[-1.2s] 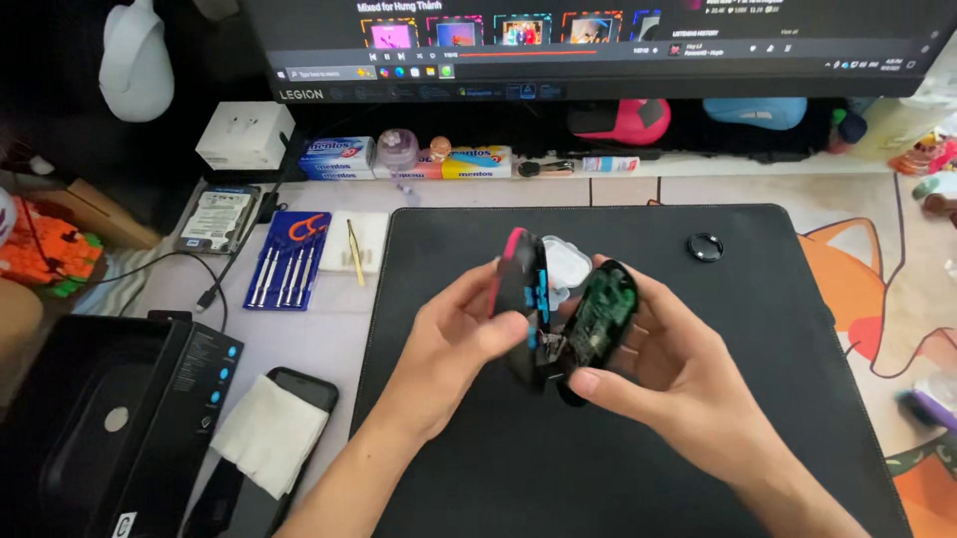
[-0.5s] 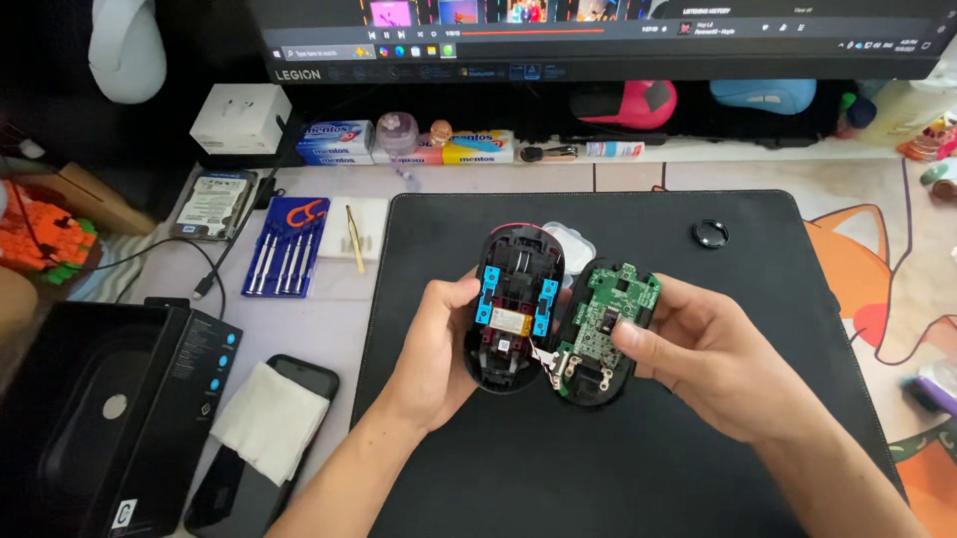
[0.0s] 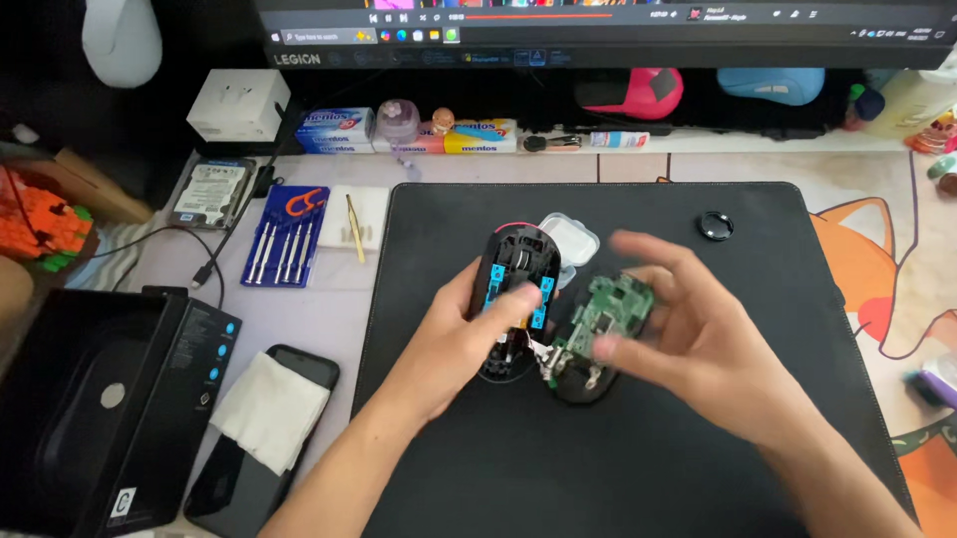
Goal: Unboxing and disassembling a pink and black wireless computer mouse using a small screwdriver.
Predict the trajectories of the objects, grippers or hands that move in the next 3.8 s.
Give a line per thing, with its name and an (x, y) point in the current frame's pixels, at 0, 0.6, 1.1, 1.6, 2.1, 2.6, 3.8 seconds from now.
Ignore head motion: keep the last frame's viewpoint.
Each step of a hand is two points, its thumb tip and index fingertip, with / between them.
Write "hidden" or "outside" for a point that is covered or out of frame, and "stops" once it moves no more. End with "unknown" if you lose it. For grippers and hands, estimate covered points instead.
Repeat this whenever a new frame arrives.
pink and black mouse top shell: (513, 299) (522, 325) (527, 319) (538, 323) (540, 316) (539, 328) (531, 330)
mouse base with green circuit board: (598, 338) (542, 409) (539, 397) stops
small silver screwdriver: hidden hidden (627, 334) (659, 308) (603, 326) (585, 342) (557, 347)
left hand: (529, 291)/(544, 274) (515, 305)/(537, 302) (517, 298)/(545, 282) (494, 295)/(552, 282) (506, 288)/(551, 274) (515, 301)/(550, 297) (497, 426)/(540, 287)
right hand: (602, 352)/(604, 254) (570, 447)/(553, 383) (639, 359)/(658, 358) (684, 349)/(663, 321) (592, 331)/(579, 342) (564, 345)/(569, 365) (539, 346)/(554, 390)

